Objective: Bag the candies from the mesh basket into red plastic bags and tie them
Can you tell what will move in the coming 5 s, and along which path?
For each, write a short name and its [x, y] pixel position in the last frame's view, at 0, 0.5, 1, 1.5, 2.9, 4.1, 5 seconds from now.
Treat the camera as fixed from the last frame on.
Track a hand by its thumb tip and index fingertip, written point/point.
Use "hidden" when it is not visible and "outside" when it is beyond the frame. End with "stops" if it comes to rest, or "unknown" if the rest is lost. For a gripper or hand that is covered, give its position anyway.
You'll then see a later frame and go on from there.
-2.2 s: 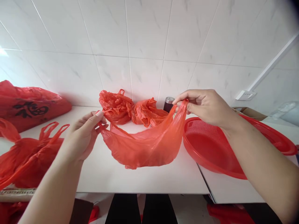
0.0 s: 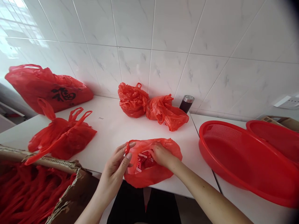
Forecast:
red plastic candy bag: [152, 163] [150, 160] [164, 142] [172, 145] [159, 154] [153, 147] [155, 148]
left hand: [132, 154]/[136, 147] [130, 153]/[132, 143] [136, 105]/[138, 109] [180, 129]/[177, 119] [152, 133]/[160, 130] [145, 135]/[144, 139] [135, 136]/[133, 132]

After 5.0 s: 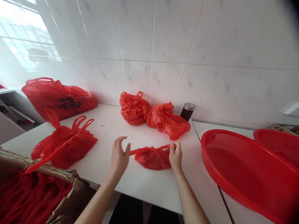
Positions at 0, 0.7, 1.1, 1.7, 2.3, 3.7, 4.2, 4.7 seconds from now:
red plastic candy bag: [153, 158] [110, 145] [90, 149] stops
red plastic candy bag: [177, 127] [177, 127] [177, 127] [177, 127] [175, 125] [169, 178] [160, 171] [139, 198]
left hand: [133, 145]/[132, 141] [104, 138]/[106, 139] [129, 154]/[128, 154] [113, 150]/[109, 149] [141, 169]/[142, 160] [151, 155]/[149, 158] [138, 151]/[135, 154] [149, 164]/[151, 158]
right hand: [172, 143]/[172, 147] [172, 145]/[173, 146] [170, 146]/[171, 147] [169, 147]/[170, 148] [169, 139]/[169, 138] [172, 168]/[174, 174] [166, 164]/[169, 171] [148, 186]/[148, 192]

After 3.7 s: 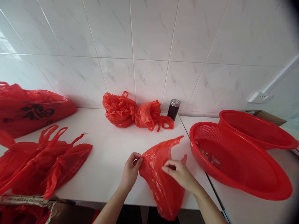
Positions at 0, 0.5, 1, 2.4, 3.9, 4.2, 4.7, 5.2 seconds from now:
red plastic candy bag: [163, 177] [153, 172] [133, 207] [159, 165] [169, 170] [166, 169] [164, 168] [164, 168]
handful of wrapped candies: [204, 152] [204, 152] [204, 152] [204, 152] [185, 151] [161, 164] stops
red and white wrapped candy: [215, 161] [215, 161] [215, 161] [215, 161] [215, 161] [215, 161] [214, 148] [212, 136]
left hand: [143, 157]/[141, 160] [128, 155]/[126, 159] [141, 168]/[142, 161] [135, 170]/[147, 150] [149, 164]/[145, 147] [148, 171]/[145, 150] [145, 169]/[145, 153] [143, 168]/[138, 152]
right hand: [165, 166]/[167, 172] [157, 165]/[161, 171] [142, 192]/[143, 197] [166, 159]/[160, 147] [184, 161]/[179, 155] [164, 161]/[158, 154] unknown

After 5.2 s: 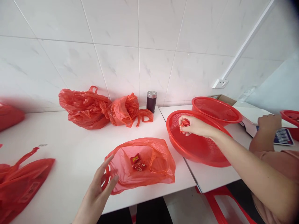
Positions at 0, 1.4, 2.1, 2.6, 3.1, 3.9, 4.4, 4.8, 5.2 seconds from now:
red plastic candy bag: [143, 164] [141, 163] [131, 162] [108, 150] [117, 150] [104, 167] [112, 154] [116, 168] [117, 155]
red and white wrapped candy: [185, 123] [147, 152] [147, 152] hidden hidden hidden hidden hidden hidden
left hand: [117, 173]/[111, 156] [110, 174]/[108, 162] [80, 155]/[81, 157] [47, 124]/[50, 122] [65, 118]/[70, 121] [103, 118]/[103, 131] [98, 134]/[110, 131] [102, 146]/[111, 144] [89, 158]/[97, 156]
right hand: [178, 130]/[177, 128] [187, 147]/[186, 144] [165, 144]/[163, 147] [152, 103]/[155, 100] [154, 97]/[155, 95] [106, 120]/[108, 119] [110, 122]/[105, 124] [113, 137]/[119, 141] [132, 135]/[136, 136]

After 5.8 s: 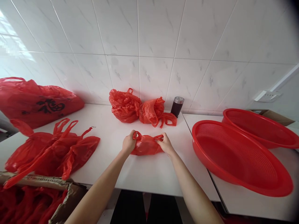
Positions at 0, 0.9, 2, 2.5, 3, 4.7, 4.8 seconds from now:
red plastic candy bag: [147, 145] [147, 143] [150, 149] [132, 151] [123, 152] hidden outside
left hand: [135, 135]/[137, 136] [134, 138]/[137, 136] [149, 139]/[149, 138] [132, 138]/[132, 139] [122, 148]/[126, 144] unknown
right hand: [156, 139]/[160, 137] [159, 140]/[159, 138] [157, 131]/[161, 130] [146, 139]/[152, 126] [134, 141]/[137, 137] [102, 164]/[105, 161] [103, 163]/[106, 161]

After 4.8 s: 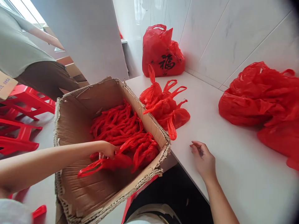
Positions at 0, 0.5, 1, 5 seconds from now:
red plastic candy bag: [114, 162] [118, 152] [122, 153] hidden
left hand: [118, 160]/[118, 158] [123, 142]/[119, 143] [180, 119]/[173, 116] unknown
right hand: [193, 146]/[193, 143] [192, 146]/[191, 144] [194, 146]/[191, 144] [175, 148]/[173, 139]

